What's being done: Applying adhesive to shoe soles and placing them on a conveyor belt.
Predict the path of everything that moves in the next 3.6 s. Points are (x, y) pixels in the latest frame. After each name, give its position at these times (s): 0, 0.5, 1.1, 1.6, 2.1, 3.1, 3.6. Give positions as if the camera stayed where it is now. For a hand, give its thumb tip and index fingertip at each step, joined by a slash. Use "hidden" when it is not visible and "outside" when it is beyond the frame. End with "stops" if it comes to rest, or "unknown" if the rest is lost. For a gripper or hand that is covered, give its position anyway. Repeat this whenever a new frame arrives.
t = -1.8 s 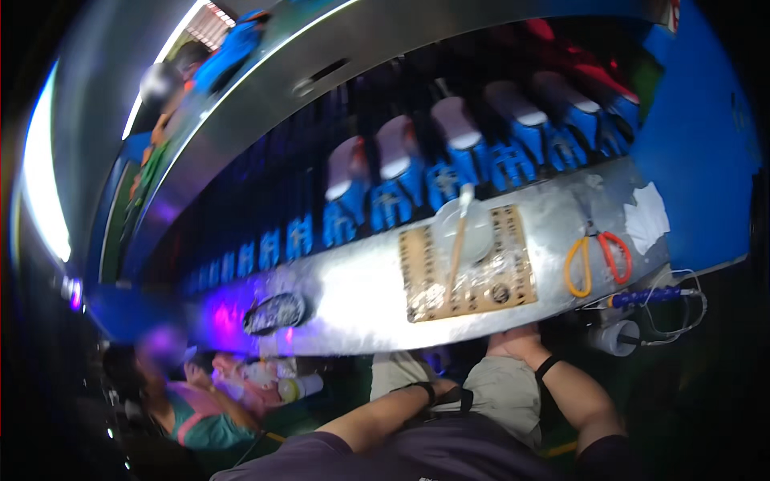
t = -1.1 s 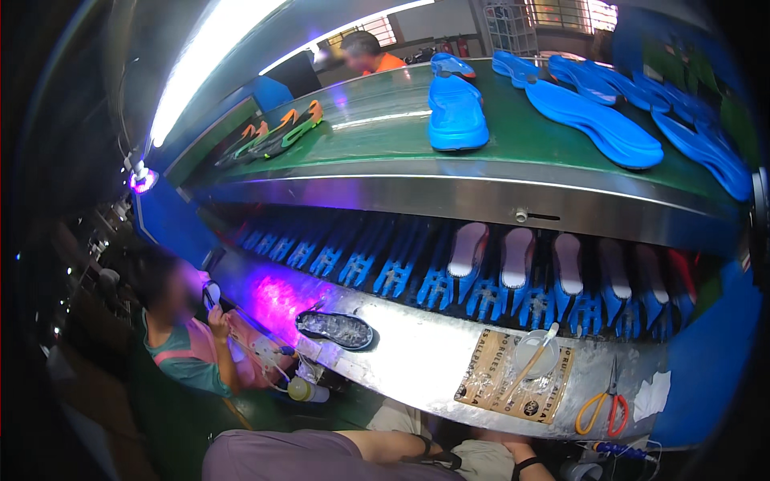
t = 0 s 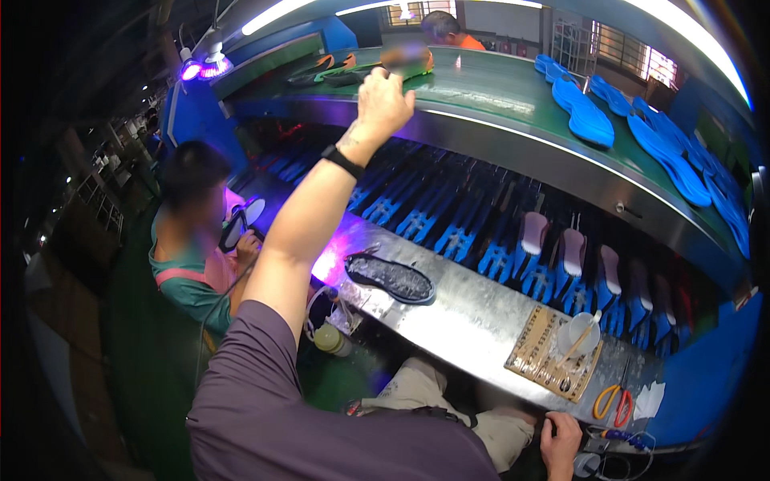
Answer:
wooden-handled glue brush: (580, 338) (580, 338) (575, 335) (613, 332) (598, 372) (619, 354) (604, 338)
black sole with orange and green trim: (397, 67) (387, 65) (357, 69) (374, 94) (461, 378) (475, 335) (471, 325)
left hand: (413, 95)/(400, 84) (380, 82)/(366, 75) (346, 65)/(325, 70) (337, 89)/(338, 82) (474, 317)/(485, 325) (447, 325)/(483, 342) (461, 369)/(480, 340)
right hand: (548, 424)/(551, 416) (568, 385)/(576, 360) (562, 375)/(562, 355) (605, 354)/(609, 342) (597, 367)/(595, 369) (618, 346)/(607, 346) (594, 335)/(594, 335)

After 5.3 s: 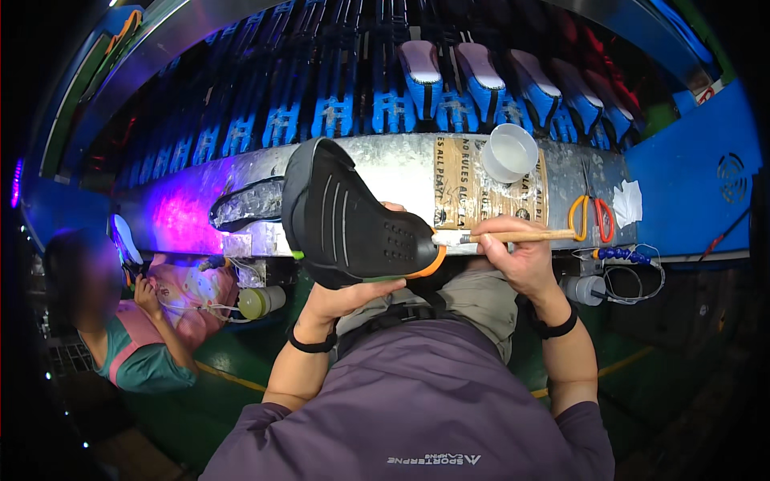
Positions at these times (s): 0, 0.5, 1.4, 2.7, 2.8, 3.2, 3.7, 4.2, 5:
wooden-handled glue brush: (505, 237) (500, 247) (545, 154) (551, 153) (551, 156) (555, 157) (550, 155) (484, 201) (473, 207)
black sole with orange and green trim: (359, 222) (382, 286) (357, 238) (374, 277) (380, 278) (369, 256) (360, 266) (353, 276) (354, 279)
left hand: (407, 280)/(401, 219) (409, 274)/(394, 229) (386, 245)/(352, 192) (312, 252)/(387, 264) (322, 251)/(393, 266) (323, 252)/(394, 250) (327, 257)/(378, 221) (344, 248)/(389, 255) (345, 246)/(395, 265)
right hand: (481, 237)/(475, 230) (482, 244)/(473, 244) (529, 150)/(530, 151) (533, 151)/(531, 147) (533, 153)/(532, 149) (536, 153)/(535, 149) (530, 153)/(529, 147) (464, 213)/(457, 206) (450, 217)/(445, 211)

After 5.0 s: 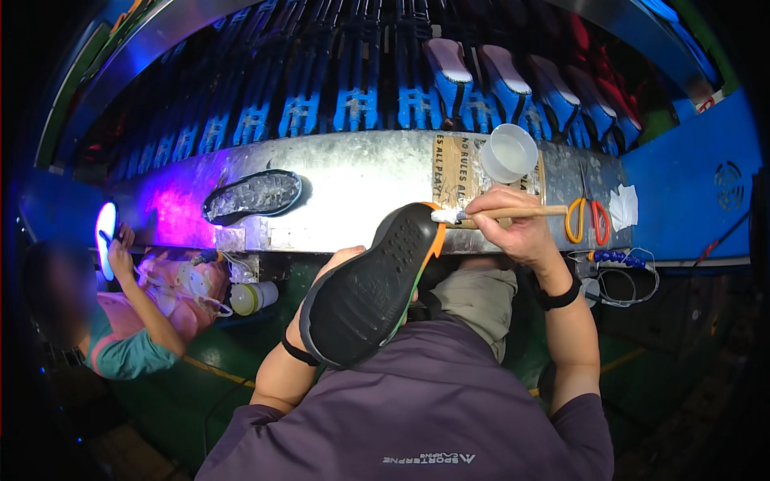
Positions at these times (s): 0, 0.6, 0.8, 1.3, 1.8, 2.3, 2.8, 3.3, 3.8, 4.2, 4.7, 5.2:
wooden-handled glue brush: (500, 213) (537, 192) (548, 157) (537, 192) (501, 220) (499, 220) (490, 249) (478, 278) (502, 202) (495, 200) (490, 208) (559, 204)
black sole with orange and green trim: (371, 286) (400, 264) (397, 269) (402, 266) (399, 258) (402, 258) (394, 250) (383, 240) (384, 243) (385, 248) (375, 239) (344, 219)
left hand: (361, 250)/(414, 271) (387, 269)/(394, 222) (383, 284)/(395, 231) (381, 328)/(396, 246) (375, 324)/(394, 238) (378, 328)/(394, 234) (369, 317)/(390, 228) (361, 310)/(376, 215) (357, 310)/(377, 220) (355, 313)/(382, 224) (329, 283)/(384, 224) (319, 257)/(346, 243)
right hand: (477, 222)/(471, 215) (514, 187)/(510, 179) (532, 156)/(533, 154) (514, 187)/(514, 177) (481, 221)/(476, 210) (473, 218)/(469, 207) (462, 249)/(458, 241) (448, 279)/(445, 276) (481, 204)/(474, 189) (468, 203)/(464, 190) (469, 209)/(464, 201) (553, 199)/(555, 183)

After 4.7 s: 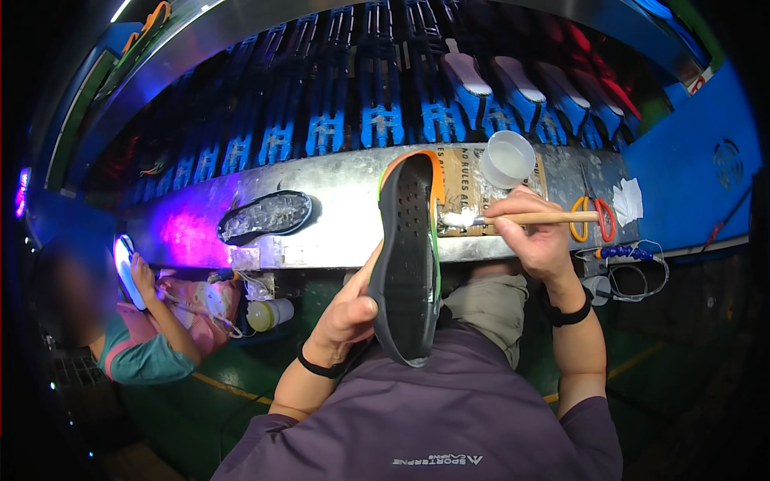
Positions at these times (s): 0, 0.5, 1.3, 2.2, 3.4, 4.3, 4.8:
wooden-handled glue brush: (520, 219) (576, 209) (562, 218) (565, 226) (568, 196) (539, 169) (474, 221)
black sole with orange and green trim: (407, 257) (368, 239) outside outside outside hidden hidden
black sole with orange and green trim: (142, 38) (142, 38) (142, 28) (128, 44) (340, 286) (372, 240) (395, 245)
left hand: (372, 305)/(414, 242) (347, 279)/(373, 263) (120, 36)/(118, 35) (96, 74)/(104, 70) (278, 202)/(299, 198) (372, 285)/(366, 230) (402, 298)/(382, 230)
right hand: (499, 222)/(494, 214) (570, 204)/(570, 188) (555, 210)/(555, 199) (557, 218)/(558, 207) (556, 188)/(553, 180) (517, 164)/(516, 157) (450, 223)/(445, 209)

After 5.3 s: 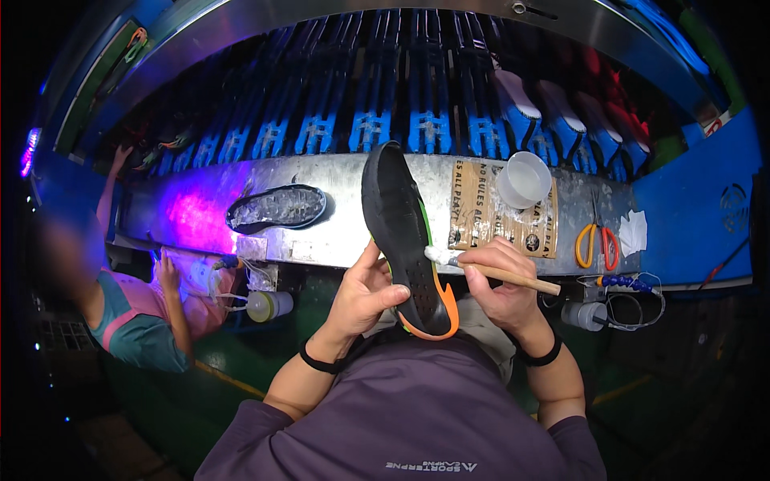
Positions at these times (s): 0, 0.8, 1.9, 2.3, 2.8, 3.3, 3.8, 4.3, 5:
wooden-handled glue brush: (493, 272) (499, 298) (567, 182) (564, 176) (492, 272) (491, 257) (489, 261) (488, 281) (481, 281)
black sole with orange and green trim: (407, 240) (389, 227) (384, 254) (367, 236) (374, 215) (391, 220) (391, 218) (355, 254) (397, 340)
left hand: (410, 295)/(400, 228) (392, 282)/(384, 217) (354, 262)/(398, 258) (370, 300)/(372, 237) (388, 298)/(371, 214) (390, 303)/(386, 217) (388, 302)/(387, 214) (393, 303)/(385, 241) (390, 297)/(369, 258)
right hand: (471, 267)/(466, 260) (471, 306)/(468, 299) (547, 179)/(547, 175) (542, 175)/(542, 173) (473, 277)/(465, 268) (469, 264)/(462, 258) (461, 265)/(455, 258) (463, 282)/(456, 275) (460, 277)/(454, 267)

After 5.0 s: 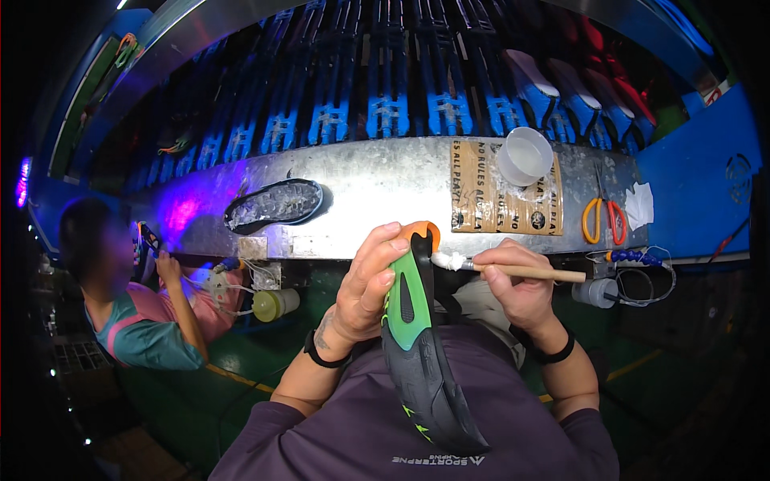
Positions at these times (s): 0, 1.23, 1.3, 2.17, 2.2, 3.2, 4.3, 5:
wooden-handled glue brush: (510, 269) (567, 209) (566, 208) (563, 217) (563, 217) (582, 199) (492, 219) (483, 202)
black sole with orange and green trim: (423, 337) (145, 23) (140, 16) (140, 32) stops
black sole with orange and green trim: (123, 54) (123, 54) (123, 54) (110, 72) (109, 72) (282, 193) (365, 286) (364, 282)
left hand: (413, 292)/(393, 255) (111, 66)/(152, 7) (115, 60)/(155, 20) (93, 93)/(87, 106) (94, 94)/(87, 106) (274, 190)/(298, 158) (363, 278)/(372, 255) (351, 253)/(385, 261)
right hand: (488, 267)/(481, 256) (560, 202)/(561, 189) (560, 202)/(561, 189) (556, 205)/(556, 195) (556, 205)/(556, 195) (571, 191)/(569, 180) (474, 226)/(467, 218) (463, 218)/(454, 207)

